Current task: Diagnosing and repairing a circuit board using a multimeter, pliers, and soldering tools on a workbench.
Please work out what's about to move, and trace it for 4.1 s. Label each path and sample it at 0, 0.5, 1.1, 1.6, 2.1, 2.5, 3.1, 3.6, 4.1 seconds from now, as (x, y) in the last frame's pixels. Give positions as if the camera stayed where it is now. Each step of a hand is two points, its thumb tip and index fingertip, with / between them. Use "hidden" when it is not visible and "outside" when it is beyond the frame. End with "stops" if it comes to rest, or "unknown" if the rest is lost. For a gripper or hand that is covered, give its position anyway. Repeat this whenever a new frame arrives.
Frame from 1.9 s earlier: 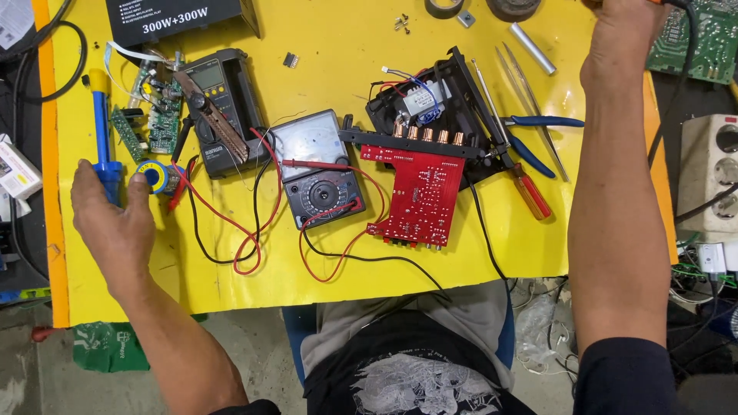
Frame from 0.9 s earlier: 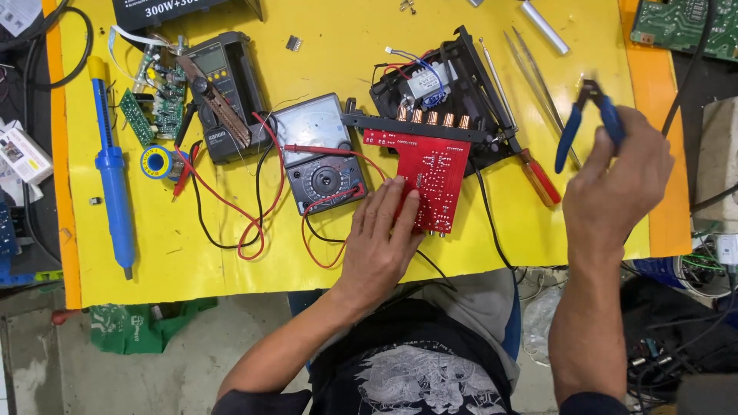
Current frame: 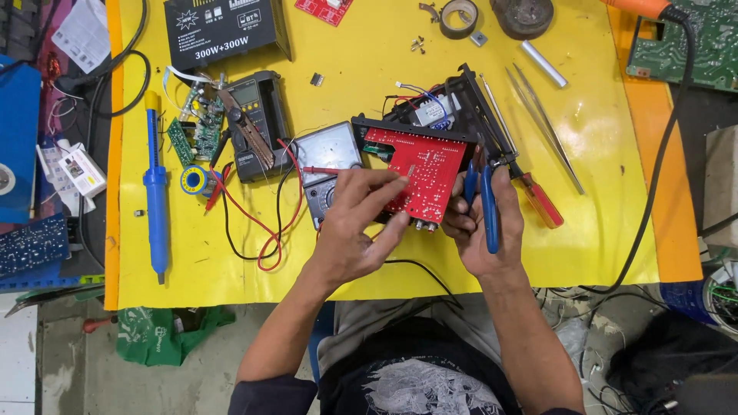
blue-handled cutting pliers: (481, 194) (476, 224) (456, 174) (432, 155) (405, 107) (405, 102) (407, 95) (408, 111) (427, 122)
red amplifier circuit board with black panel: (422, 171) (420, 174) (403, 69) (408, 105) (402, 116) (400, 118) (400, 117) (402, 118) (412, 121)
left hand: (406, 214)/(408, 183) (416, 219)/(414, 191) (369, 51)/(355, 37) (346, 85)/(360, 87) (356, 96)/(374, 97) (358, 98)/(377, 97) (359, 95)/(378, 97) (351, 92)/(369, 112) (358, 101)/(378, 116)
right hand: (507, 174)/(453, 189) (473, 204)/(465, 222) (460, 156)/(428, 159) (417, 189)/(434, 127) (403, 104)/(389, 68) (401, 97)/(380, 73) (395, 107)/(382, 83) (402, 123)/(393, 80) (423, 142)/(410, 97)

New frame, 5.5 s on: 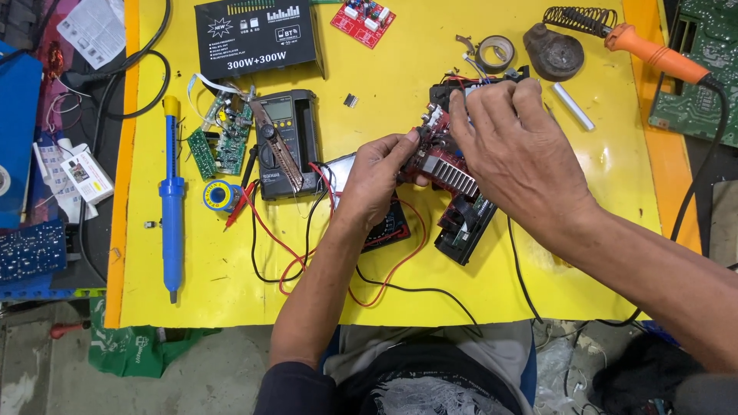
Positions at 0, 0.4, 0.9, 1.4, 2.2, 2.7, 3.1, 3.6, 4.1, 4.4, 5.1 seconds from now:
blue-handled cutting pliers: hidden (487, 104) (495, 99) (457, 142) (453, 132) (453, 166) (422, 182) (474, 119) (465, 131) (460, 138) (450, 151)
left hand: (417, 134)/(429, 146) (418, 135)/(432, 146) (418, 135)/(429, 152) (417, 132)/(429, 154) (407, 131)/(422, 152) (416, 134)/(427, 150) (415, 136)/(419, 157) (418, 143)/(428, 149) (420, 144)/(429, 149) (423, 140)/(428, 163) (421, 138)/(428, 157)
right hand: (474, 122)/(460, 84) (459, 122)/(425, 91) (450, 105)/(461, 114) (458, 113)/(444, 98) (456, 157)/(426, 93) (452, 140)/(423, 126) (437, 167)/(408, 139) (472, 108)/(468, 113) (446, 133)/(450, 124) (446, 131)/(463, 143) (451, 138)/(467, 137)

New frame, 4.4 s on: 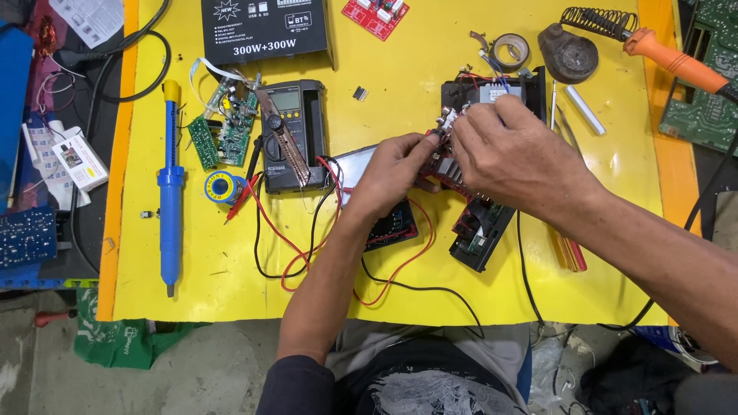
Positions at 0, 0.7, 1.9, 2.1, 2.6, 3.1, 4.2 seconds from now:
blue-handled cutting pliers: (482, 135) (470, 146) hidden hidden (500, 152) (506, 252) (548, 253)
red amplifier circuit board with black panel: (452, 164) (460, 165) (451, 157) (451, 150) (471, 126) (472, 116) (488, 100)
left hand: (438, 137)/(441, 160) (436, 134)/(441, 154) (431, 135)/(437, 152) (429, 132)/(430, 151) (422, 133)/(436, 129) (416, 115)/(434, 106) (443, 90)/(451, 99)
right hand: (466, 127)/(482, 141) (468, 135)/(484, 134) (462, 134)/(467, 132) (463, 128)/(482, 141) (473, 170)/(501, 125) (482, 264)/(500, 238) (453, 186)/(445, 195)

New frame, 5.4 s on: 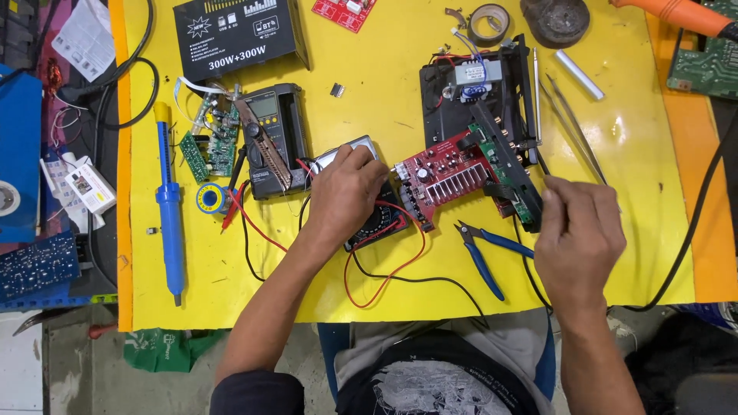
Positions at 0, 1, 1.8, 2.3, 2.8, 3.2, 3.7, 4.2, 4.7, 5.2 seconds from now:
red amplifier circuit board with black panel: (452, 175) (453, 172) (445, 108) stops
black amplifier chassis with transformer: (473, 106) (473, 106) (480, 131) stops
red multimeter probe: hidden hidden (358, 199) (358, 199) (358, 199) (358, 199) (365, 199) (341, 258) (421, 263) (417, 250)
black multimeter probe: hidden hidden hidden hidden hidden (576, 354) (509, 304) (495, 286) (494, 273) (477, 236)
left hand: (384, 173)/(377, 172) (383, 173)/(383, 175) (444, 252)/(445, 231) (547, 399)/(561, 393) (538, 411)/(530, 352) (447, 393)/(443, 374) (341, 206)/(353, 180) (363, 243)/(360, 237) (439, 255)/(441, 236) (436, 248)/(442, 232)
right hand: (552, 190)/(551, 179) (502, 190)/(536, 169) (481, 121)/(532, 89) (555, 346)/(567, 350) (470, 344)/(468, 335) (552, 328)/(564, 330) (469, 318)/(477, 273) (474, 283)/(468, 265) (478, 267)/(478, 250) (455, 236)/(460, 234)

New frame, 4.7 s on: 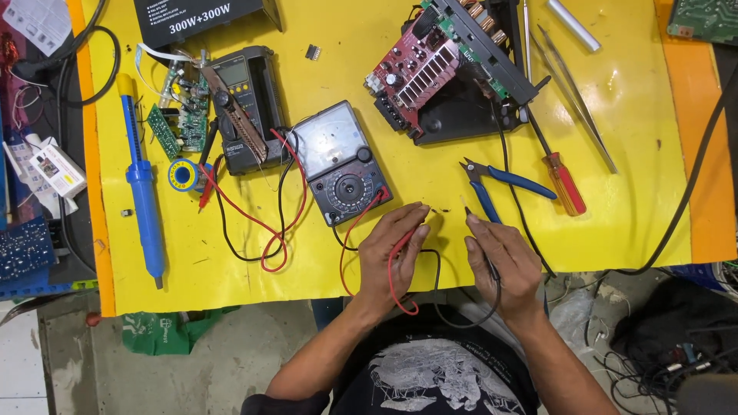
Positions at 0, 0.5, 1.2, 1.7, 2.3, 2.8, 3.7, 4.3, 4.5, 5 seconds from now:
red multimeter probe: (407, 235) (403, 222) (399, 216) (399, 214) (398, 215) (398, 215) (395, 226) (391, 226) (394, 224) (393, 220)
black multimeter probe: (482, 242) (465, 205) (463, 214) (469, 248) (466, 251) (466, 250) (460, 235) (451, 241) (451, 243) (453, 250)
tiny dark electronic component: (434, 210) (434, 210) (435, 210) (435, 209) (429, 207) (430, 206) (423, 207) (414, 200) stops
tiny dark electronic component: (445, 211) (445, 211) (445, 211) (445, 211) (445, 211) (445, 211) (445, 211) (433, 213) (429, 219) (425, 217)
left hand: (424, 226)/(426, 206) (421, 218)/(428, 202) (416, 212)/(422, 199) (413, 212)/(418, 198) (412, 212)/(419, 199) (411, 212)/(418, 200) (406, 215)/(412, 200) (405, 218)/(414, 207) (408, 218)/(418, 211) (404, 214)/(413, 205)
right hand: (466, 237)/(465, 218) (442, 206)/(447, 204) (439, 217)/(442, 203) (445, 235)/(448, 219) (446, 235)/(446, 223) (444, 235)/(444, 222) (444, 215)/(441, 205) (436, 213)/(439, 211) (433, 219)/(436, 216) (433, 230)/(434, 221)

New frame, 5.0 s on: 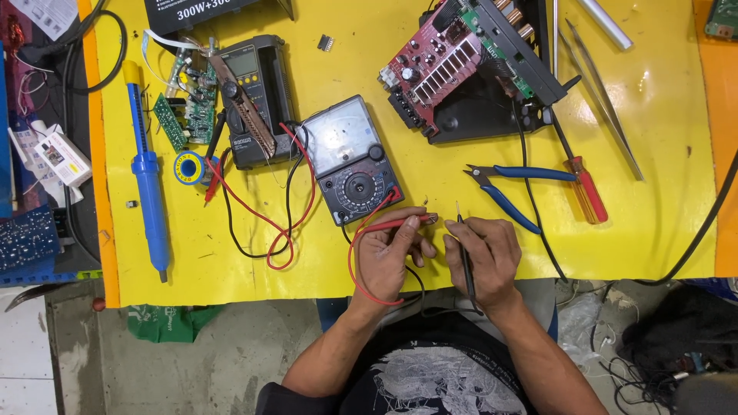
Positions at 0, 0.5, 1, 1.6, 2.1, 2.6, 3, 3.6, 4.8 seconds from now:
black multimeter probe: (466, 256) (463, 272) (464, 273) (475, 265) (474, 264) (472, 252) (489, 254) (489, 260) (479, 274)
left hand: (416, 217)/(425, 208) (417, 216)/(424, 207) (417, 216)/(423, 208) (417, 217)/(425, 208) (422, 222)/(433, 211) (427, 225)/(439, 219) (420, 215)/(436, 214) (423, 218)/(439, 212) (419, 219)/(431, 214)
right hand: (446, 235)/(447, 226) (439, 250)/(446, 240) (440, 251)/(445, 240) (454, 244)/(457, 233) (458, 241)/(463, 231) (446, 224)/(444, 218) (462, 224)/(461, 220) (459, 224)/(462, 223) (458, 245)/(460, 238)

